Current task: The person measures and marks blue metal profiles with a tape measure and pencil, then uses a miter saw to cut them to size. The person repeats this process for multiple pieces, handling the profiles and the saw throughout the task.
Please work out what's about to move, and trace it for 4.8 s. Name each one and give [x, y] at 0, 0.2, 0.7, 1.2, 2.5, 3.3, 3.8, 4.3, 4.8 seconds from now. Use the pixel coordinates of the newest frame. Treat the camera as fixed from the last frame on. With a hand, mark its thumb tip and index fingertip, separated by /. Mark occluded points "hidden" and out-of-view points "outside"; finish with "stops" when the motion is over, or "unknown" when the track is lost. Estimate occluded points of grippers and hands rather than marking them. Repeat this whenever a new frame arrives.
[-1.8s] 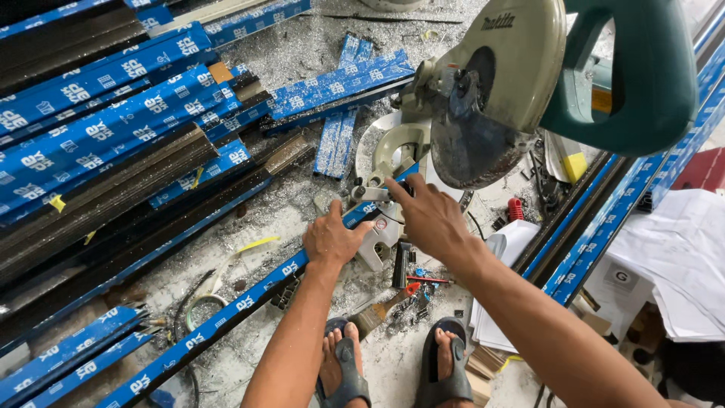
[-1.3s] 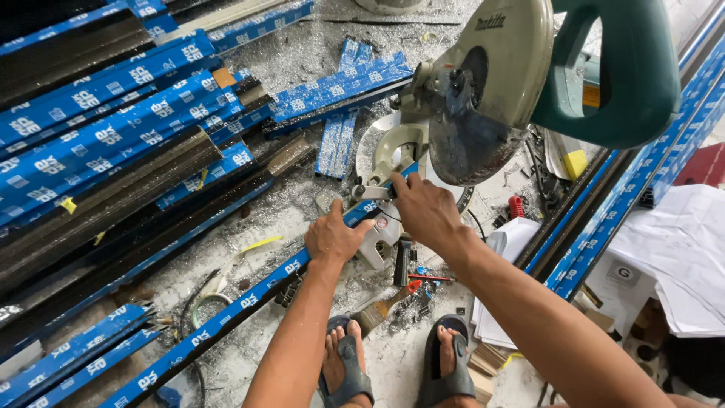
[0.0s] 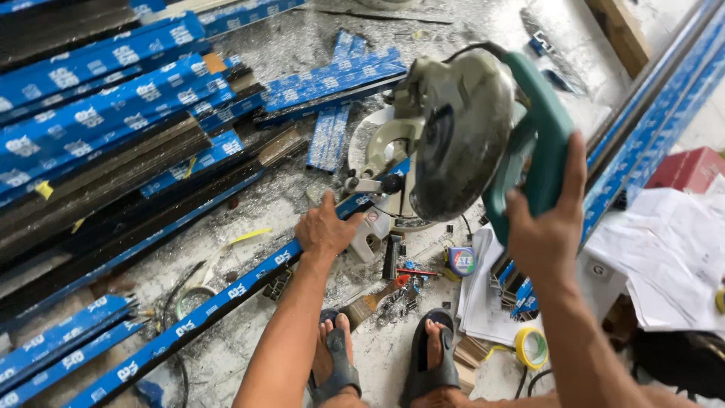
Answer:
Makita miter saw: [464, 142] [454, 147] [455, 142] [454, 143] [451, 145] [447, 147] [445, 146] [441, 150] [438, 151]
blue and black metal profile: [238, 290] [228, 297] [225, 298] [224, 299] [225, 297] [227, 297] [230, 294] stops
right hand: [516, 193]/[577, 133] [499, 211]/[554, 162] [493, 213]/[546, 176] [490, 214]/[543, 178] [486, 216]/[540, 180] [483, 219]/[535, 189] [477, 226]/[529, 196] [471, 230]/[520, 205] [467, 231]/[514, 211]

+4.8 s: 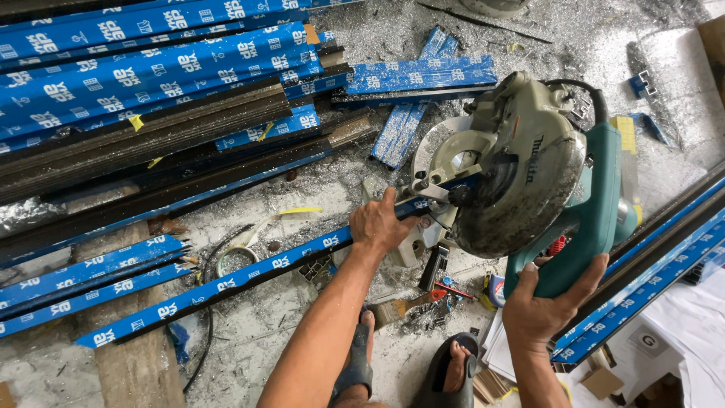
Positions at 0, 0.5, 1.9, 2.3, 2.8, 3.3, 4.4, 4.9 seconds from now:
Makita miter saw: [518, 173] [515, 174] [549, 140] [512, 153] stops
blue and black metal profile: [276, 263] [277, 263] [285, 264] [287, 266] [304, 260] [284, 289] [331, 262] [331, 262]
tape measure with yellow blade: [495, 291] [495, 291] [495, 291] [495, 291] [495, 291] [487, 289] [395, 270] [352, 265]
left hand: [420, 218]/[393, 204] [419, 219]/[393, 203] [423, 222]/[392, 195] [413, 216]/[385, 205] [416, 230]/[390, 235] [392, 266]/[376, 244] [149, 340]/[145, 345] [199, 314]/[213, 320]
right hand: [536, 266]/[603, 259] [533, 266]/[599, 260] [695, 173]/outside [461, 224]/[467, 187] [430, 258]/[436, 262] [493, 308]/[495, 270] [487, 266]/[480, 253] unknown

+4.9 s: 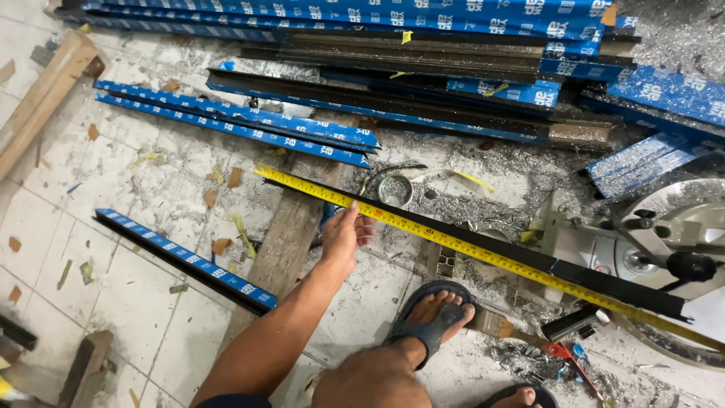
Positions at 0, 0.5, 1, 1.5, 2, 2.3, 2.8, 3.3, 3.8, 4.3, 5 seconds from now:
blue and black metal profile: [470, 238] [476, 240] [435, 222] [441, 225] [442, 222] [442, 221] [442, 220] [446, 221] [485, 239] [470, 241] [458, 286]
tape measure with yellow blade: [487, 255] [477, 253] outside outside outside outside outside outside outside outside hidden
left hand: [355, 201]/[359, 212] [374, 211]/[371, 224] [392, 232]/[396, 198] [396, 231]/[402, 204] [391, 227]/[399, 203] [389, 225]/[399, 204] [389, 226]/[396, 202] [388, 224]/[397, 204] [419, 260]/[414, 239] [478, 261]/[479, 227] [516, 315]/[485, 304]

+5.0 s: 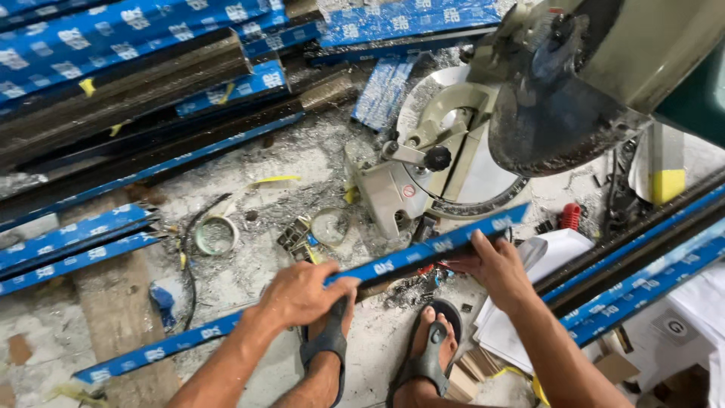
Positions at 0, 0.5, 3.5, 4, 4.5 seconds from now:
blue and black metal profile: [306, 292] [350, 276] outside stops
blue and black metal profile: [77, 263] [77, 263] [99, 334] [147, 304] [234, 290]
left hand: [356, 285]/[338, 288] [343, 312]/[324, 275] [280, 259]/[295, 264] [190, 265]/[203, 261] [314, 253]/[312, 259]
right hand: [474, 235]/[466, 238] [478, 262]/[470, 251] unknown

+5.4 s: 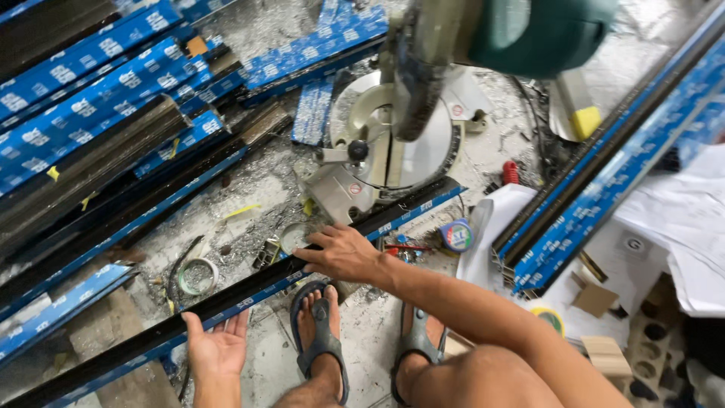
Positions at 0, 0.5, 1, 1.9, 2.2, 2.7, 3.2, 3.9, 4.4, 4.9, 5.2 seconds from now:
blue and black metal profile: [238, 300] outside [384, 151] [294, 281] [335, 245] [285, 261] [246, 290] [294, 260] [277, 271] [288, 266] [242, 293]
tape measure with yellow blade: [455, 236] [455, 236] [455, 236] [455, 236] [455, 236] [459, 233] [462, 231] [347, 236] [291, 258] [294, 250] [410, 163]
left hand: [182, 314]/[217, 306] [41, 223]/[124, 197] unknown
right hand: [306, 270]/[296, 250] [216, 231]/[203, 210] unknown

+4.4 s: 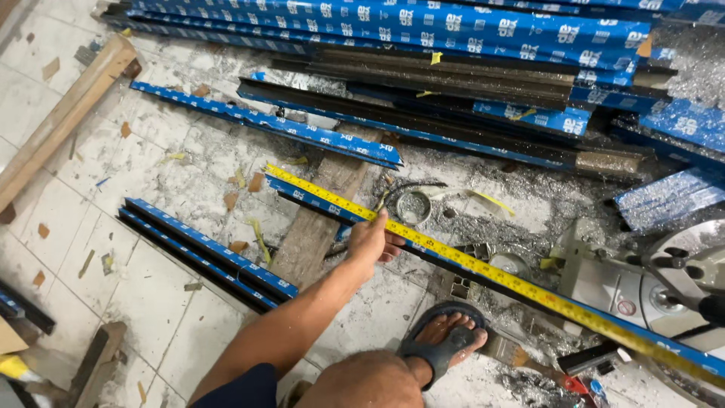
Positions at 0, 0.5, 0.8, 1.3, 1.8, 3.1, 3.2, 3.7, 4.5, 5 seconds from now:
blue and black metal profile: [487, 278] [486, 277] [442, 257] [434, 255] [452, 256] [448, 258] [449, 259] [459, 262] [444, 256] [437, 254]
tape measure with yellow blade: [510, 283] [511, 276] outside outside outside outside outside outside outside outside
red pencil: [599, 402] [599, 402] [599, 402] [599, 402] [599, 402] [599, 402] [599, 402] [589, 399] [659, 394] [633, 363]
left hand: [380, 207]/[390, 227] [378, 207]/[386, 231] [384, 215]/[380, 242] [514, 295]/[521, 252] [448, 264]/[451, 241] [578, 291]/[548, 282] [579, 290]/[549, 284] [581, 290]/[552, 281] stops

